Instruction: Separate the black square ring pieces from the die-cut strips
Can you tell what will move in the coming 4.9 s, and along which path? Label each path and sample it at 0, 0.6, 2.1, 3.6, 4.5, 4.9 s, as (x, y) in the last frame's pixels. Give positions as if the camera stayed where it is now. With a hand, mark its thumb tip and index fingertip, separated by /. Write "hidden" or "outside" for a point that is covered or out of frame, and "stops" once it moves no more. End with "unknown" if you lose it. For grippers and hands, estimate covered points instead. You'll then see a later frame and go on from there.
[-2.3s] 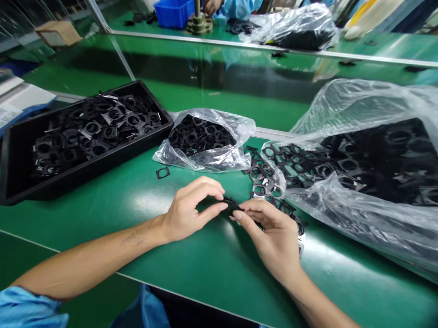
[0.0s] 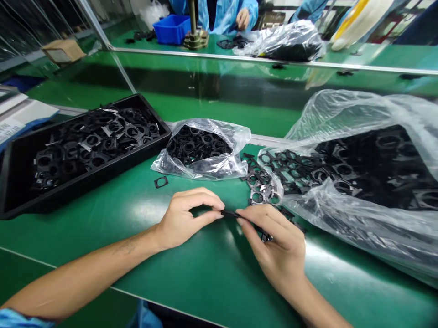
black square ring piece: (230, 213) (229, 214) (231, 215) (239, 225) (233, 232) (232, 216)
left hand: (223, 209)/(224, 212) (224, 210)/(218, 207) (228, 215)/(225, 215) (237, 223)/(234, 228) (232, 222)/(231, 221) (233, 212)/(226, 213)
right hand: (242, 218)/(233, 214) (236, 219)/(231, 218) (234, 213)/(234, 233) (242, 219)/(244, 244) (232, 236)/(239, 247) (235, 222)/(232, 225)

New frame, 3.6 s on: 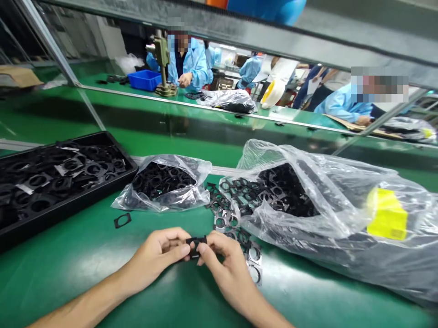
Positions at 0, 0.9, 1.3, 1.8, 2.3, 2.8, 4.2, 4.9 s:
black square ring piece: (196, 247) (191, 256) (190, 240) (190, 240) (189, 242) (189, 242) (190, 249) (190, 247)
left hand: (193, 245)/(192, 251) (190, 246)/(192, 246) (190, 236)/(186, 238) (190, 239)/(184, 248) (188, 239)/(181, 253) (189, 243)/(181, 253) (190, 250)/(181, 251) (190, 252)/(190, 249)
right hand: (197, 241)/(201, 265) (190, 259)/(197, 269) (193, 245)/(191, 249) (194, 239)/(190, 250) (191, 240)/(190, 250) (193, 235)/(192, 252) (188, 240)/(187, 260) (191, 236)/(192, 243)

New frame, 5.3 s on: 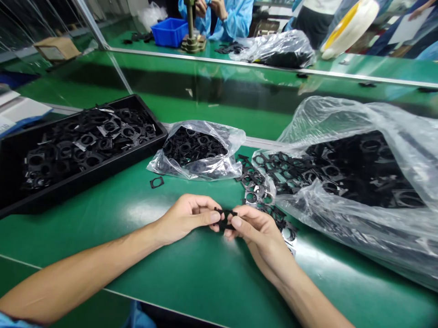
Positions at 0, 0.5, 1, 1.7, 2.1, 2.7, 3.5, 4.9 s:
black square ring piece: (225, 219) (224, 218) (216, 209) (223, 220) (224, 219) (224, 221) (223, 221) (227, 217)
left hand: (224, 216)/(222, 216) (225, 214)/(220, 213) (223, 210)/(215, 205) (218, 215)/(221, 215) (219, 215)/(221, 220) (219, 216)/(223, 217) (218, 216)/(219, 219) (217, 215)/(228, 214)
right hand: (230, 216)/(230, 216) (228, 217)/(226, 216) (226, 226)/(217, 226) (221, 226)/(224, 226) (222, 224)/(226, 227) (222, 224)/(226, 230) (222, 224)/(224, 229) (230, 213)/(229, 208)

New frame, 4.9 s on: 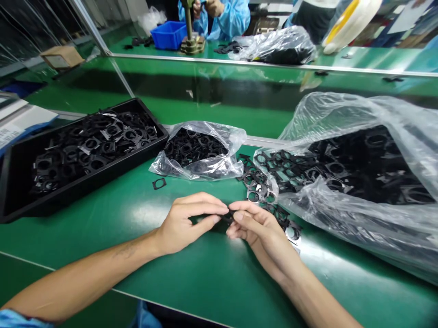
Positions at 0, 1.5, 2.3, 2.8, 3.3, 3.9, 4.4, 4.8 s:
black square ring piece: (229, 216) (227, 213) (187, 161) hidden hidden hidden hidden hidden
black square ring piece: hidden hidden hidden hidden (255, 204) (244, 209) (228, 222) (225, 205)
left hand: (218, 215)/(230, 213) (220, 210)/(212, 210) (180, 157)/(176, 156) (163, 216)/(190, 212) (163, 301)/(193, 296) (171, 201)/(176, 180) (196, 208)/(201, 200) (225, 208)/(215, 209)
right hand: (232, 212)/(230, 207) (236, 219)/(237, 216) (241, 212)/(238, 210) (270, 193)/(265, 197) (251, 204)/(249, 196) (240, 210)/(237, 213) (228, 224)/(221, 232) (235, 214)/(229, 211)

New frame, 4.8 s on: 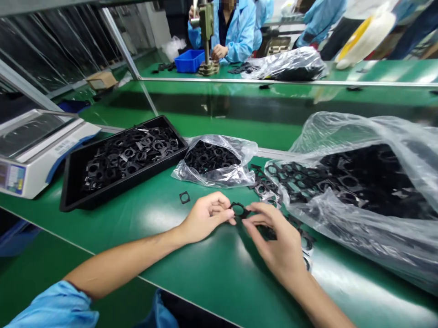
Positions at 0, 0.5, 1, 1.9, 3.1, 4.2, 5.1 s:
black square ring piece: (238, 210) (238, 208) (242, 217) (241, 220) (243, 229) (247, 239) (238, 218)
left hand: (238, 213)/(229, 214) (210, 203)/(211, 200) (233, 213)/(235, 217) (232, 215)/(237, 217) (235, 223)/(235, 222) (224, 236)/(243, 243) (234, 216)/(236, 216)
right hand: (246, 218)/(241, 216) (242, 211)/(249, 216) (244, 218)/(246, 211) (245, 224)/(243, 222) (247, 228)/(252, 236) (250, 235)/(249, 229) (246, 221)/(239, 218)

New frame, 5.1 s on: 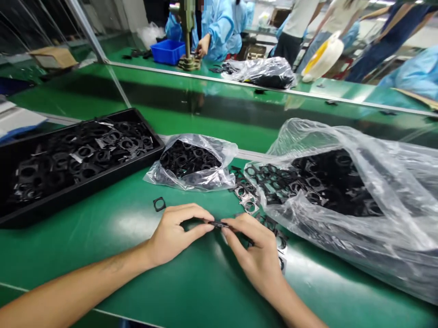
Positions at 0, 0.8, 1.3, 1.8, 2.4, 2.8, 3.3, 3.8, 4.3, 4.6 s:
left hand: (213, 222)/(215, 222) (213, 226)/(213, 228) (213, 228)/(212, 230) (215, 231)/(215, 236) (213, 224)/(214, 227) (214, 226)/(213, 229) (219, 230)/(212, 237) (218, 227)/(212, 229) (217, 232)/(214, 230) (217, 233)/(215, 231)
right hand: (226, 227)/(219, 224) (225, 233)/(223, 235) (225, 237)/(219, 236) (223, 233)/(218, 234) (222, 226)/(218, 230) (220, 226)/(216, 232) (219, 229)/(224, 237) (218, 229)/(220, 241) (218, 226)/(222, 246) (219, 224)/(221, 244)

